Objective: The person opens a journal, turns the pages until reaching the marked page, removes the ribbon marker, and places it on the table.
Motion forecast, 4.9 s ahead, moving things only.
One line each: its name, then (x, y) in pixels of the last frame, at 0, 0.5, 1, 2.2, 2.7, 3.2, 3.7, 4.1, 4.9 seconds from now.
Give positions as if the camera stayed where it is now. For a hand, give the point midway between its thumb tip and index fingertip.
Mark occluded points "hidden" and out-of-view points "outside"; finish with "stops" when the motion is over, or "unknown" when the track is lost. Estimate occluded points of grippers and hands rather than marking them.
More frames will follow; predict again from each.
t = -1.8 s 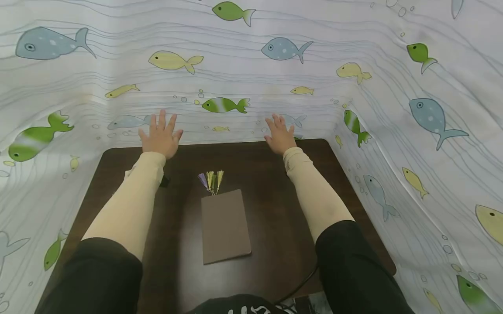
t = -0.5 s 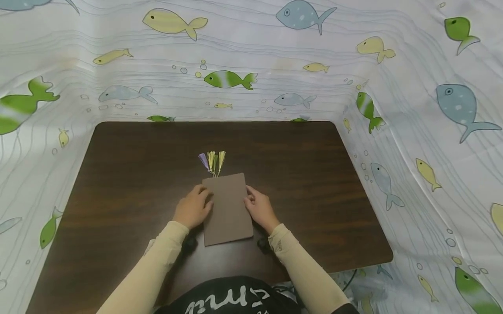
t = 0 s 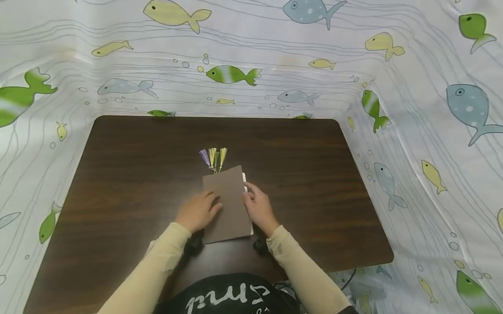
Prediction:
brown journal with white pages: (226, 205) (223, 204) (212, 204) (207, 205) stops
left hand: (214, 199) (204, 190) (182, 188) (180, 200) (179, 200) (180, 200) stops
right hand: (238, 189) (207, 207) (211, 213) (241, 199) (242, 196) (238, 197) (239, 202) (240, 203) (238, 197)

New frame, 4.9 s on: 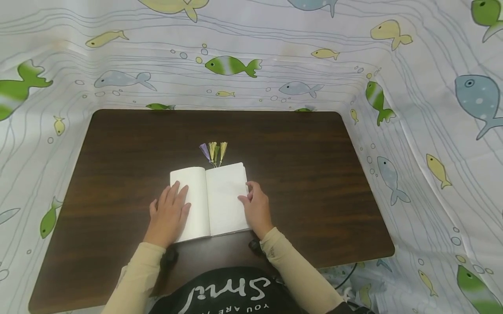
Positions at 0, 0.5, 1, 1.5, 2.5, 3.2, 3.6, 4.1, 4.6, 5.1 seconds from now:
right hand: (238, 192) (238, 196) (229, 197) (201, 213) (220, 208) (239, 202) (239, 202) (241, 201) (241, 204) (240, 210)

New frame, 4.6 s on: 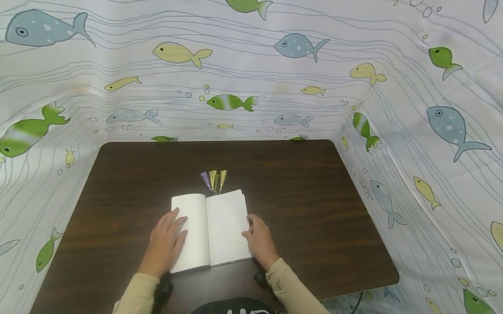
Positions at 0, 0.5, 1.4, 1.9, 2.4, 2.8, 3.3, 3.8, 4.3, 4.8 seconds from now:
right hand: (241, 227) (240, 233) (215, 239) (198, 260) (198, 262) (200, 262) (209, 257) (220, 254) (222, 253) (229, 253)

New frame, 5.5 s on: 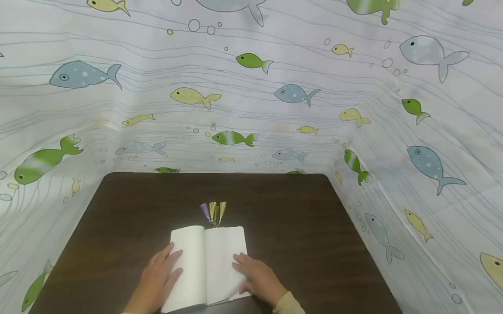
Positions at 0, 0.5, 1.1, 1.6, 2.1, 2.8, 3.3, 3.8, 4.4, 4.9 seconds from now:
red bookmark with purple tassel: (205, 210) (205, 210) (205, 210) (205, 210) (205, 210) (216, 265) (216, 265) (229, 256) (274, 245) (273, 247)
right hand: (232, 280) (232, 279) (229, 272) (197, 293) (189, 303) (216, 269) (214, 270) (229, 263) (275, 250) (275, 252)

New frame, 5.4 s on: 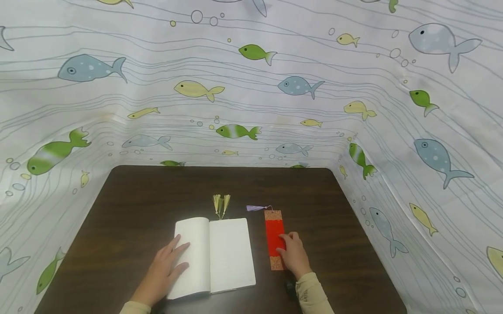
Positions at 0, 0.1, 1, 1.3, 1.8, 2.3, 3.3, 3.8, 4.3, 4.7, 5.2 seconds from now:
left hand: (182, 257) (182, 256) (182, 256) (183, 256) (183, 257) (183, 256) (177, 253) (171, 243) (182, 254) stops
right hand: (275, 246) (274, 246) (238, 265) (237, 263) (236, 257) (238, 247) (196, 289) (194, 290) (218, 274) (237, 268) (236, 265)

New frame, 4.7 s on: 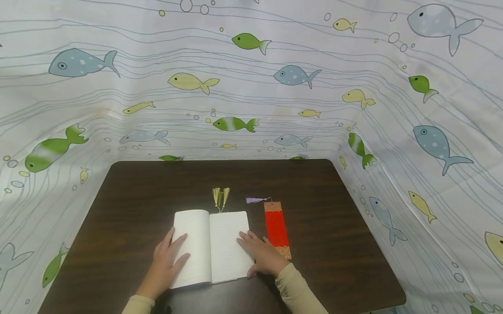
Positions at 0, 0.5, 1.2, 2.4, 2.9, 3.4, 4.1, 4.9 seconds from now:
right hand: (236, 260) (235, 257) (239, 235) (198, 272) (231, 262) (236, 257) (240, 236) (197, 272)

